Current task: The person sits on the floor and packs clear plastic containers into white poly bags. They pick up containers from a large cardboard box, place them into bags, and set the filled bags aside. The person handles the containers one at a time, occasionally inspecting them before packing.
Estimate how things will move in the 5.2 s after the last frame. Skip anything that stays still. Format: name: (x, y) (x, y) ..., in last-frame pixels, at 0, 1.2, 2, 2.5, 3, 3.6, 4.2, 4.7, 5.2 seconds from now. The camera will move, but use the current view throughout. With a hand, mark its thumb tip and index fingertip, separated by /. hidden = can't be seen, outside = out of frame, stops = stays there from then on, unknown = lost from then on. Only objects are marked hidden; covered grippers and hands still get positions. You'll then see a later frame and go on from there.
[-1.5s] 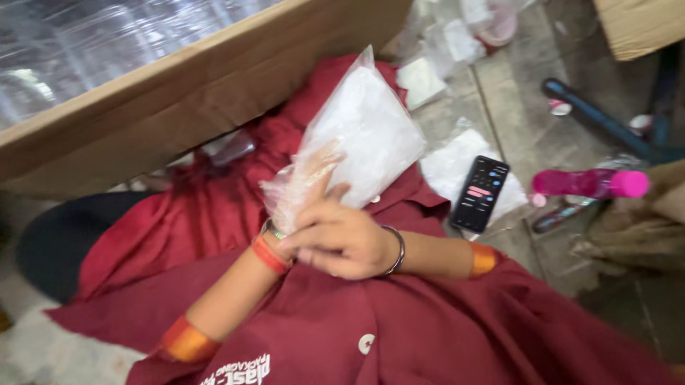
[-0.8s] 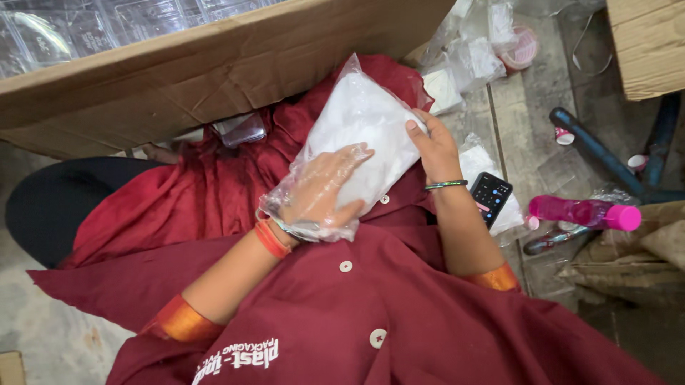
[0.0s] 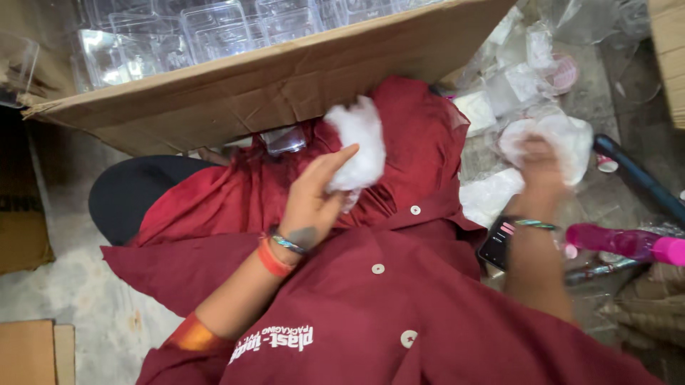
bunch of thin translucent poly bags: (356, 148) (386, 168) (363, 159) (382, 157) (399, 151) (372, 146) (363, 154) (341, 165) (374, 155)
left hand: (341, 190)/(353, 151) (339, 158)/(339, 157) (333, 128)/(350, 128) (356, 144)/(372, 151) (378, 180)/(378, 156) (351, 158)/(356, 158) (362, 172)/(357, 178) (333, 138)/(359, 154) (361, 157)/(378, 156)
right hand: (534, 146)/(537, 129) (455, 120)/(431, 120) (455, 100)/(447, 106) (418, 116)/(415, 125) (420, 132)/(398, 120) (500, 109)/(458, 75) (416, 120)/(391, 98) (462, 121)/(438, 137) (389, 124)/(399, 83)

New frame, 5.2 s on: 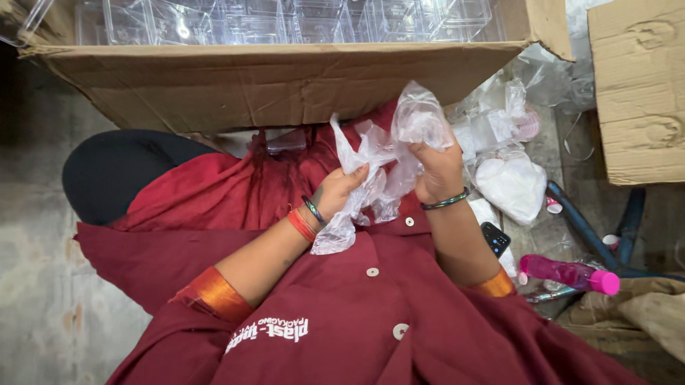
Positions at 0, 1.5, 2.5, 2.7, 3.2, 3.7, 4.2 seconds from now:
bunch of thin translucent poly bags: (380, 166) (400, 179) (337, 143) (324, 139) (315, 138) (310, 141) (308, 146)
left hand: (362, 166)/(377, 168) (374, 190)/(372, 185) (309, 152)/(302, 151) (275, 17)/outside outside outside outside
right hand: (408, 137)/(417, 103) (434, 136)/(439, 125) (315, 114)/(311, 105) (305, 111)/(297, 103) (296, 117)/(289, 100) (289, 120)/(286, 103) (289, 127)/(290, 112)

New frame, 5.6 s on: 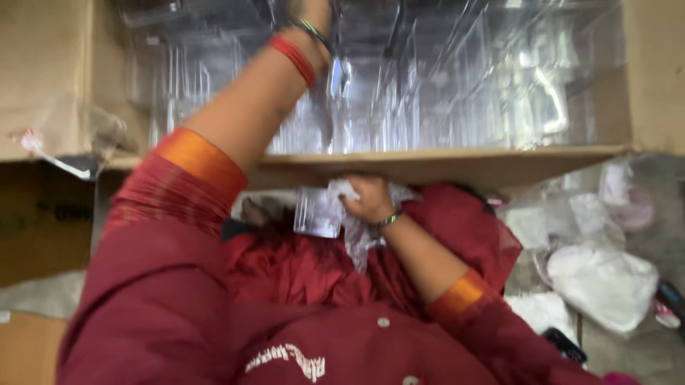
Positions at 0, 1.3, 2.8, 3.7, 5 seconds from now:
bunch of thin translucent poly bags: (359, 222) (435, 224) (398, 126) (397, 361) (386, 333)
clear square plastic container: hidden (311, 238) (303, 220) hidden hidden
left hand: outside (293, 243)/(298, 180) (307, 93)/(262, 49) (364, 317)/(359, 285) (337, 271)/(340, 272)
right hand: (339, 195)/(338, 179) (478, 200)/(476, 175) (371, 54)/(371, 44) (417, 331)/(413, 278) (368, 298)/(365, 271)

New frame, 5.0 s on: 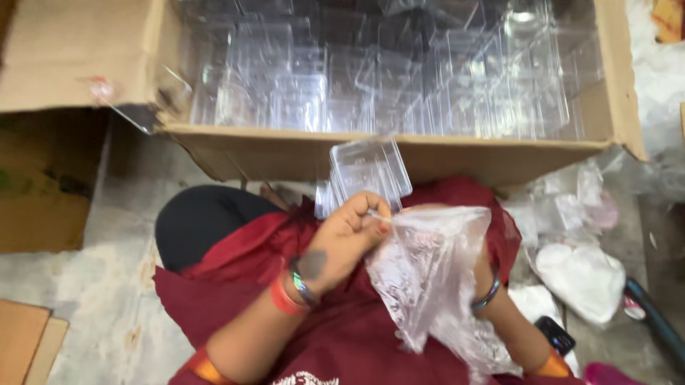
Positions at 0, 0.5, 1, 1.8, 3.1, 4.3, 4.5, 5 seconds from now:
bunch of thin translucent poly bags: (433, 278) (444, 256) (393, 276) (393, 218) (582, 205) (416, 241) (425, 216) (435, 222)
clear square plastic container: (369, 171) (369, 171) (369, 171) (362, 187) stops
left hand: (386, 224)/(386, 227) (377, 206)/(382, 210) (330, 180)/(350, 201) (330, 169)/(322, 143) (382, 217)/(346, 179) (390, 221)/(383, 213) (366, 202)/(360, 198) (384, 241)/(381, 238)
right hand: (421, 243)/(408, 229) (442, 248)/(409, 251) (444, 238)/(422, 245) (424, 185)/(422, 155) (589, 203)/(598, 201) (442, 229)/(433, 212) (445, 209)/(448, 206) (431, 238)/(445, 209)

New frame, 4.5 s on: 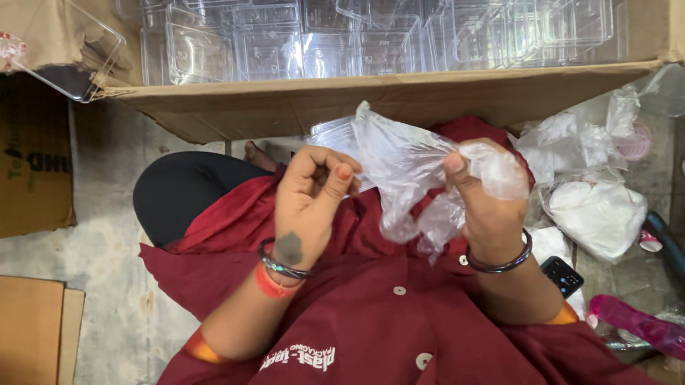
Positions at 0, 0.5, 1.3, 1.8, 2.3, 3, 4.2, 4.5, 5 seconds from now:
bunch of thin translucent poly bags: (423, 176) (432, 188) (427, 238) (440, 217) (372, 194) (374, 161) (586, 143) (480, 176) (421, 196)
clear square plastic container: (337, 141) (337, 141) (337, 141) (337, 141) (347, 151) (340, 152) (341, 136) stops
left hand: (351, 167)/(345, 161) (372, 215)/(368, 211) (277, 361)/(292, 351) (322, 152)/(339, 169) (317, 153)/(314, 148) (315, 143)/(311, 123) (357, 155)/(336, 125) (460, 184)/(447, 148) (399, 161)/(409, 150)
right hand: (447, 165)/(451, 160) (428, 205)/(445, 169) (441, 137)/(438, 124) (436, 204)/(413, 190) (394, 132)/(396, 115) (384, 146)/(380, 132) (617, 143)/(610, 132) (517, 186)/(474, 137) (447, 175)/(429, 155)

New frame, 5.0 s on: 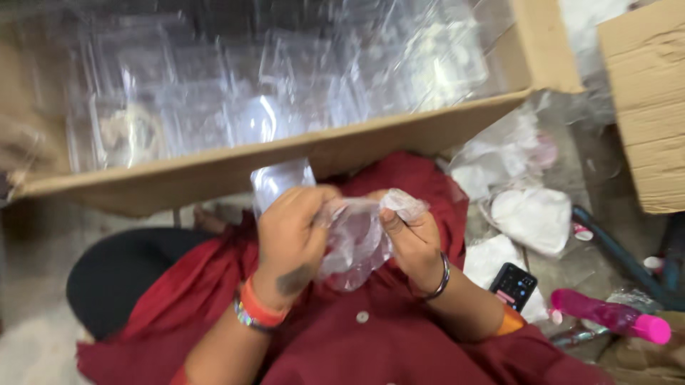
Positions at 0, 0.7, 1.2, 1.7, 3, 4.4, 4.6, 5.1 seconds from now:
bunch of thin translucent poly bags: (362, 235) (321, 267) (331, 244) (315, 199) (484, 188) hidden hidden (452, 177)
clear square plastic container: (284, 184) (284, 184) (284, 184) (280, 195) (281, 205) stops
left hand: (333, 208)/(339, 197) (225, 222)/(232, 217) (259, 189)/(286, 196) (251, 195)/(245, 178) (313, 150)/(284, 127) (261, 178)/(239, 161) (268, 182)/(243, 165) (374, 196)/(361, 152)
right hand: (383, 211)/(365, 195) (399, 180)/(403, 172) (367, 223)/(346, 213) (310, 187)/(316, 176) (525, 201)/(518, 199) (446, 73)/(468, 66) (464, 69)/(475, 64) (483, 206)/(458, 178)

